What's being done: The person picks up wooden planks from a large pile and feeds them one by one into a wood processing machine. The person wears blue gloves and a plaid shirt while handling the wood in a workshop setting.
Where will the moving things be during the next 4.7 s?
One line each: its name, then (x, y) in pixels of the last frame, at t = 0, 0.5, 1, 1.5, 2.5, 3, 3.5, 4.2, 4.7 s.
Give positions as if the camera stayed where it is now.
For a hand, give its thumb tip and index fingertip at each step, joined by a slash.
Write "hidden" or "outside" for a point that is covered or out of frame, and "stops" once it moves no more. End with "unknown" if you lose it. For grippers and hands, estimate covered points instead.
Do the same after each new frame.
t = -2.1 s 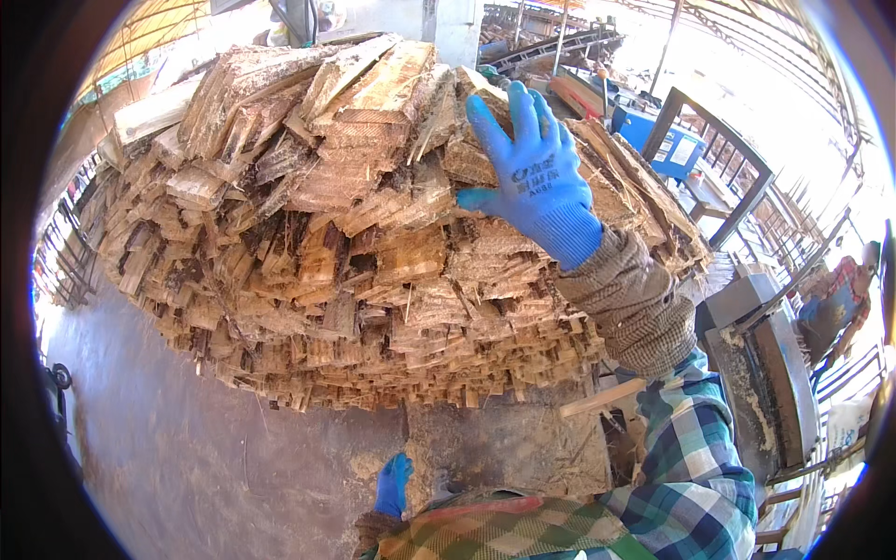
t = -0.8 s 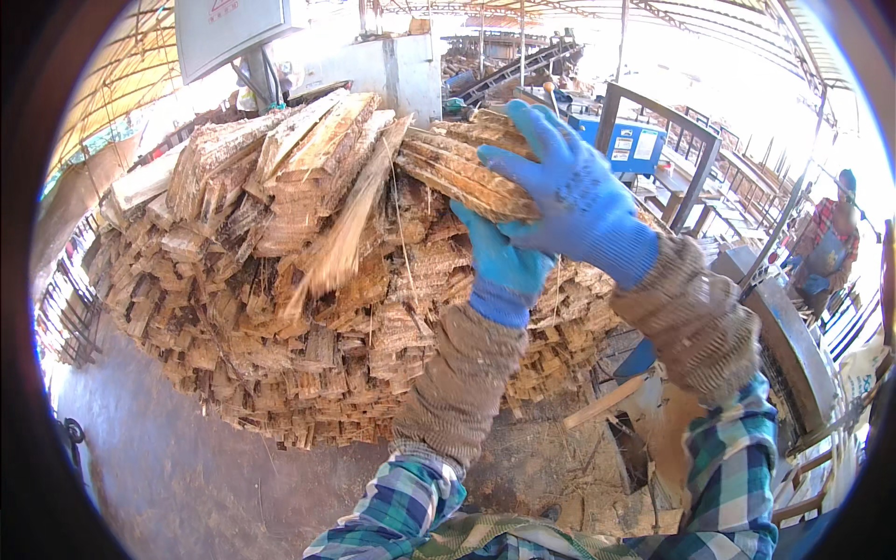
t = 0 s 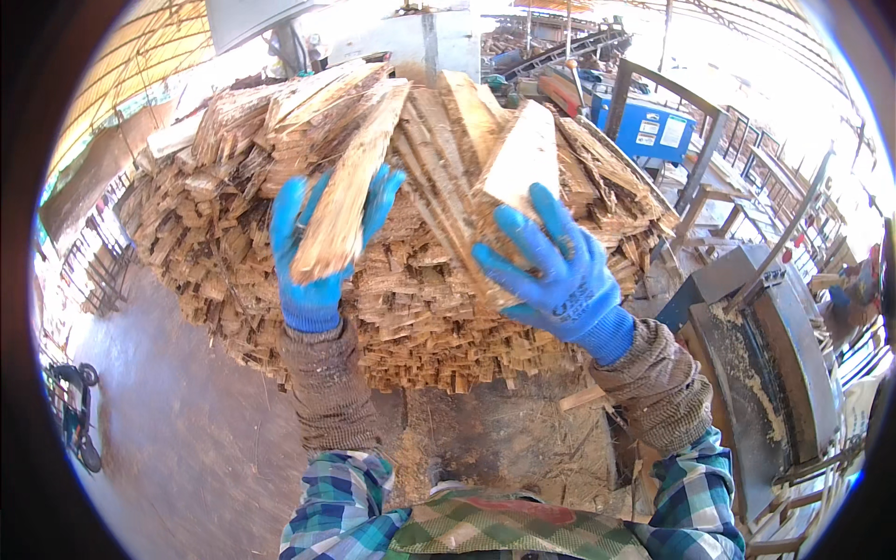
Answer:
bundle of wooden planks: (483, 175) (491, 192) (469, 207) (488, 238) (693, 389) hidden hidden (686, 361) (678, 366)
narrow wooden plank: (350, 182) (430, 183) (400, 230) hidden hidden hidden hidden hidden hidden
brown wooden plank: hidden hidden hidden hidden hidden (731, 425) (751, 410) (788, 370) hidden
left hand: (292, 178)/(364, 157) (441, 210)/(412, 207) (392, 282)/(422, 259) (442, 310)/(485, 300) unknown
right hand: (510, 303)/(478, 252) (519, 223)/(555, 208) (478, 301)/(512, 207) (523, 396)/(560, 323) (676, 430)/(662, 413) (690, 472)/(694, 476) (719, 449)/(724, 452) (702, 341)/(734, 343) (668, 444)/(675, 453)

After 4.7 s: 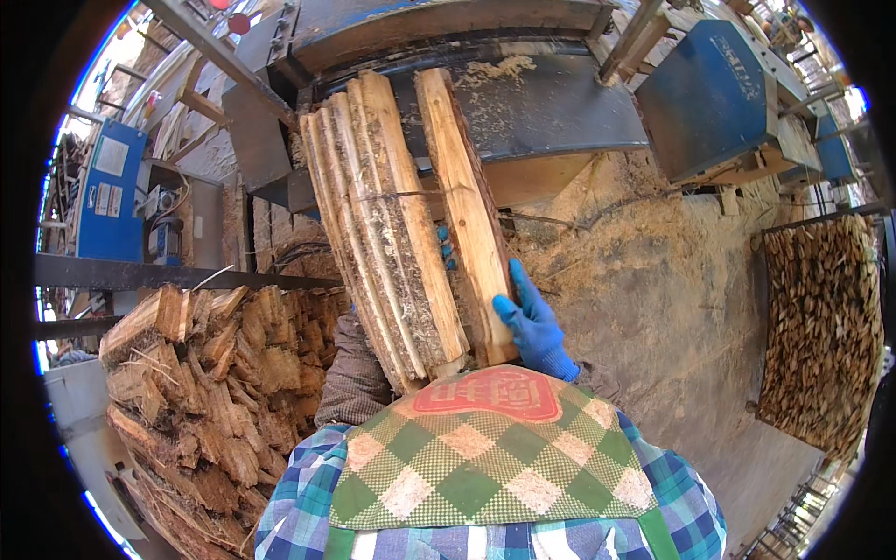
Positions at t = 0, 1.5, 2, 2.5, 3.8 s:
bark-edged wooden plank: (465, 217) (536, 61) hidden hidden hidden
tan wooden plank: hidden hidden (491, 186) (569, 148) hidden
right hand: (498, 301)/(510, 265) (574, 99)/(576, 89) (544, 263)/(555, 232) (605, 211)/(609, 194) (494, 270)/(501, 237)

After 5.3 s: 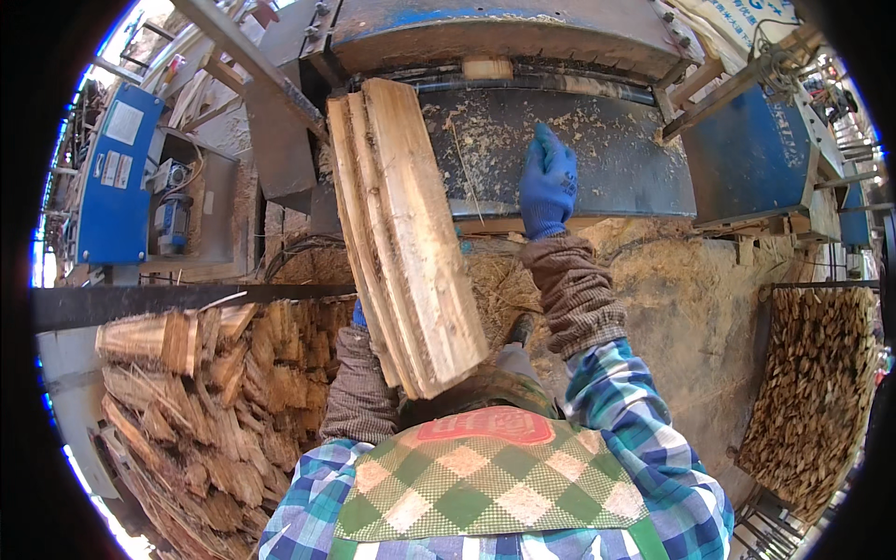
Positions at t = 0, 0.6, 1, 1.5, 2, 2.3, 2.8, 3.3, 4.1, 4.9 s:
bundle of wooden planks: (403, 235) (383, 236) (359, 259) (354, 262) (382, 277) (404, 262) (407, 276) (378, 275) (467, 235) (386, 257)
wide wooden plank: hidden (454, 212) (417, 207) (407, 171) (410, 88) hidden hidden hidden hidden hidden
wide wooden plank: hidden hidden hidden hidden hidden hidden (492, 263) (440, 236) hidden hidden
left hand: (349, 265)/(395, 243) (330, 227)/(377, 199) (311, 258)/(356, 234) (303, 291)/(366, 286) (356, 295)/(405, 282) (397, 274)/(440, 258) (379, 281)/(432, 263) (337, 271)/(379, 246) (435, 274)/(469, 249) (360, 289)/(423, 263)
right hand: (532, 146)/(543, 132) (490, 284)/(506, 250) (456, 280)/(468, 249) (447, 219)/(456, 188) (451, 124)/(466, 107) (406, 272)/(407, 225) (527, 350)/(541, 319) (481, 306)/(497, 271) (483, 208)/(452, 202) (476, 314)/(470, 297)

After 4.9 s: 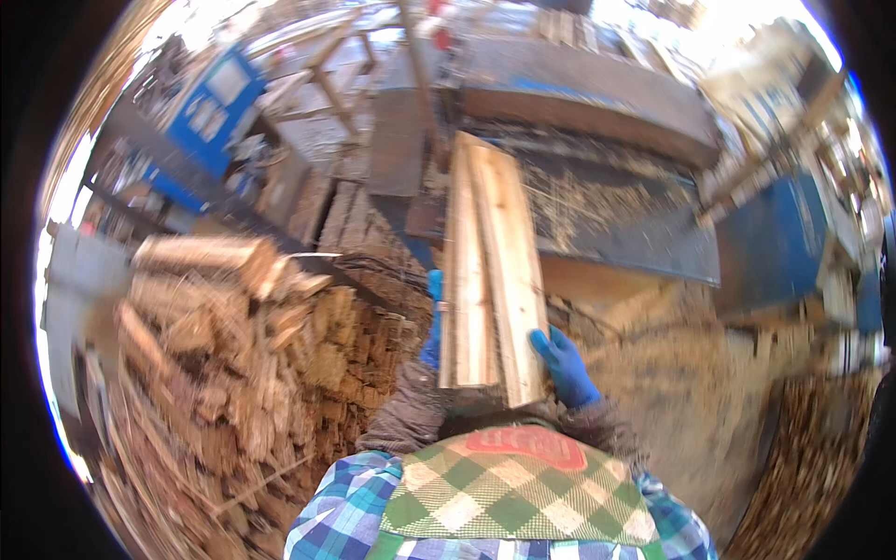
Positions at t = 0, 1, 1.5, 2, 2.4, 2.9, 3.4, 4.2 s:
bundle of wooden planks: (469, 266) (460, 260) (461, 265) (493, 245) (486, 249) (493, 246) (534, 226) (477, 266)
pale knotted wooden plank: (512, 273) (540, 254) (627, 262) (652, 252) (645, 214) (646, 158) hidden hidden
left hand: (442, 284)/(495, 283) (410, 279)/(469, 268) (417, 280)/(475, 282) (457, 260)/(498, 253) (452, 276)/(491, 272) (459, 272)/(508, 274) (485, 272)/(529, 269) (438, 278)/(498, 287)
right hand: (532, 334)/(526, 323) (561, 309)/(553, 315) (637, 314)/(645, 302) (669, 291)/(672, 279) (674, 237)/(679, 230) (684, 206)/(688, 204) (522, 326)/(548, 267) (590, 342)/(606, 315)

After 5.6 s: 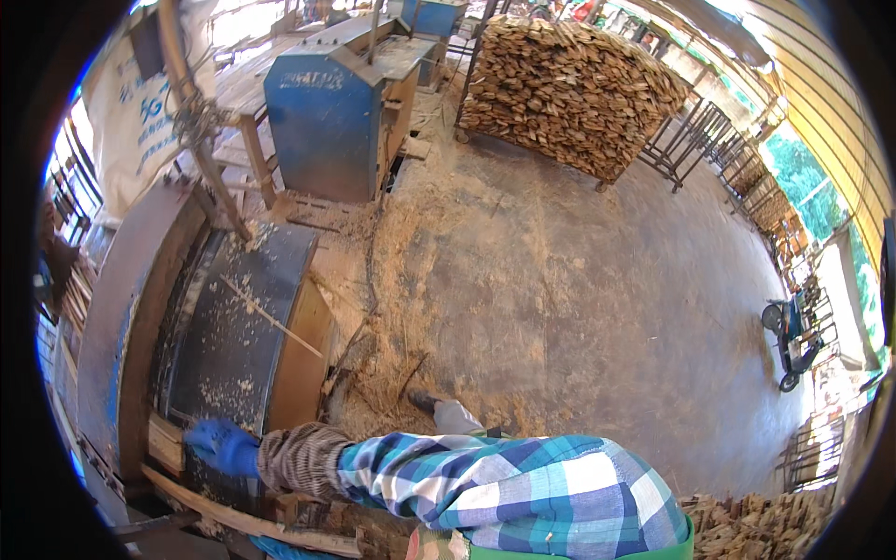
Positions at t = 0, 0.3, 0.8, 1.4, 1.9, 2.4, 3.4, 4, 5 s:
wooden plank with dark knot: (245, 521) (263, 475) (298, 324) (237, 450) (198, 427) hidden hidden hidden hidden
dark bark-covered plank: hidden hidden hidden hidden hidden hidden outside (172, 303) hidden
left hand: (263, 493)/(257, 476) (282, 502)/(271, 487) (393, 419)/(339, 428) (351, 485)/(294, 496) (259, 446)/(224, 455) (423, 470)/(415, 479) outside (246, 407)/(232, 405) (577, 514)/(557, 511)
right hand: (203, 453)/(192, 437) (325, 483)/(300, 452) (363, 338)/(349, 313) (290, 453)/(277, 424) (225, 419)/(205, 399) (254, 508)/(228, 504) (469, 528)/outside (215, 334)/(228, 345) unknown

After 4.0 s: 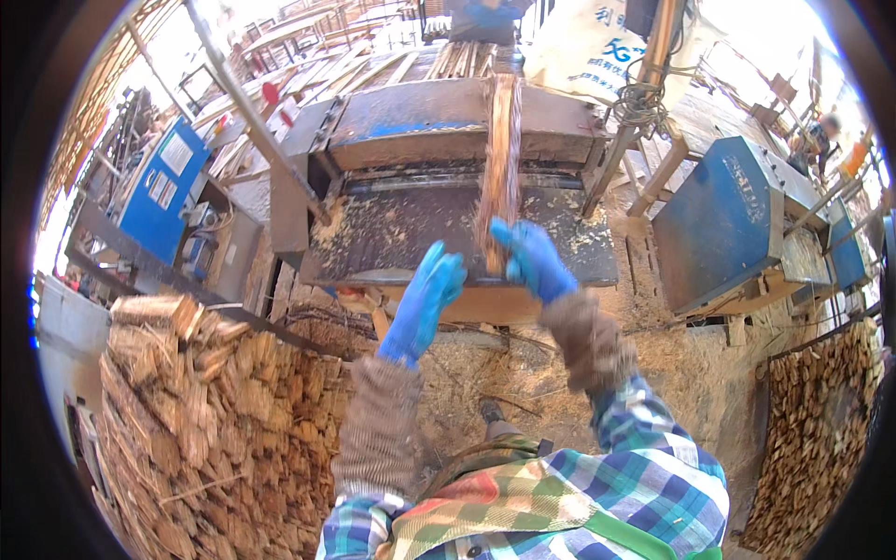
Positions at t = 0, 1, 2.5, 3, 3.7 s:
small bundle of bark-edged planks: hidden (120, 502) (408, 325) (414, 295) (416, 233)
short bark-edged plank: hidden hidden (448, 334) (500, 262) (492, 208)
left hand: (437, 271)/(437, 253) (362, 555)/(369, 540) (381, 330)/(420, 328) (395, 312)/(432, 314) (457, 274)/(464, 276)
right hand: (491, 225)/(488, 238) (168, 488)/(139, 517) (466, 385)/(477, 367) (523, 293)/(530, 288) (515, 221)/(518, 214)

